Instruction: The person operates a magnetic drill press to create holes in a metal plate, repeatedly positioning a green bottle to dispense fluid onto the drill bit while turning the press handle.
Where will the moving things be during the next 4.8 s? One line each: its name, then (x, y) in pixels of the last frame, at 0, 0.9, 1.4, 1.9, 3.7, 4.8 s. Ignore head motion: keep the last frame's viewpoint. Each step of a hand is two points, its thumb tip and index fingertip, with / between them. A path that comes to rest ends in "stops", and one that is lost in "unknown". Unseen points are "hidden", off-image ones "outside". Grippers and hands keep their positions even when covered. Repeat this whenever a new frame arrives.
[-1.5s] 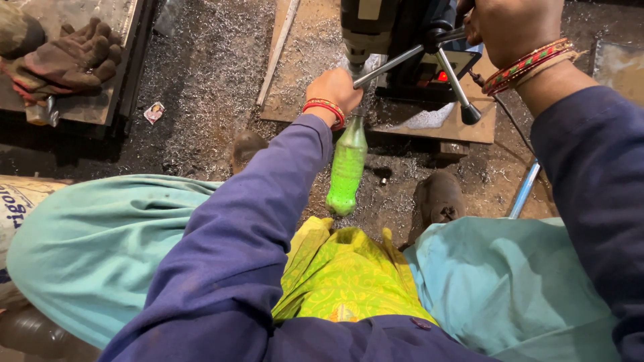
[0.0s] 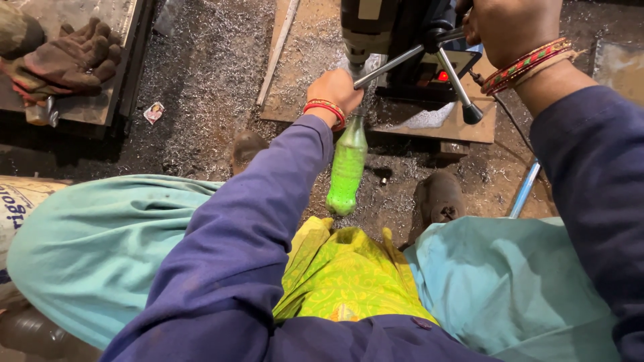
green plastic bottle: (347, 169) (347, 169) (347, 169) (347, 169) (353, 161) (359, 163)
left hand: (358, 90)/(348, 92) (358, 91)/(347, 92) (358, 91)/(347, 92) (360, 89)/(347, 91) (369, 177)/(338, 168) (372, 180)/(342, 170)
right hand: (480, 5)/(484, 9) (479, 5)/(483, 10) (479, 3)/(479, 7) outside/(470, 10) (475, 1)/(474, 6) outside/(468, 14)

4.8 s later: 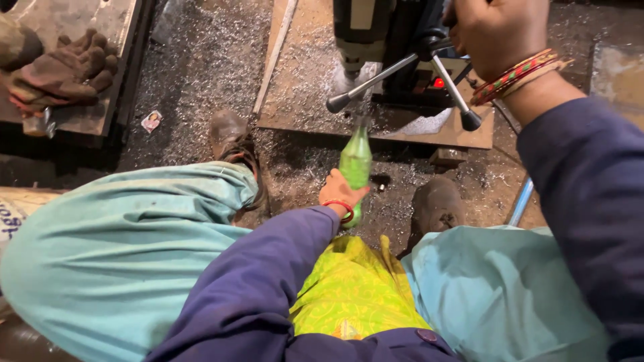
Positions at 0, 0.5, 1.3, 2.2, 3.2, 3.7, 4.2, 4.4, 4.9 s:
green plastic bottle: (354, 171) (345, 182) stops
three-spoke drill press handle: (428, 46) (421, 50) (419, 52) (418, 50) stops
left hand: (368, 187)/(339, 178) (348, 121)/(335, 91) (337, 104)/(334, 96) (339, 109)/(333, 96) stops
right hand: outside/(454, 25) outside/(445, 28) (470, 67)/(475, 87) (450, 90)/(451, 123) stops

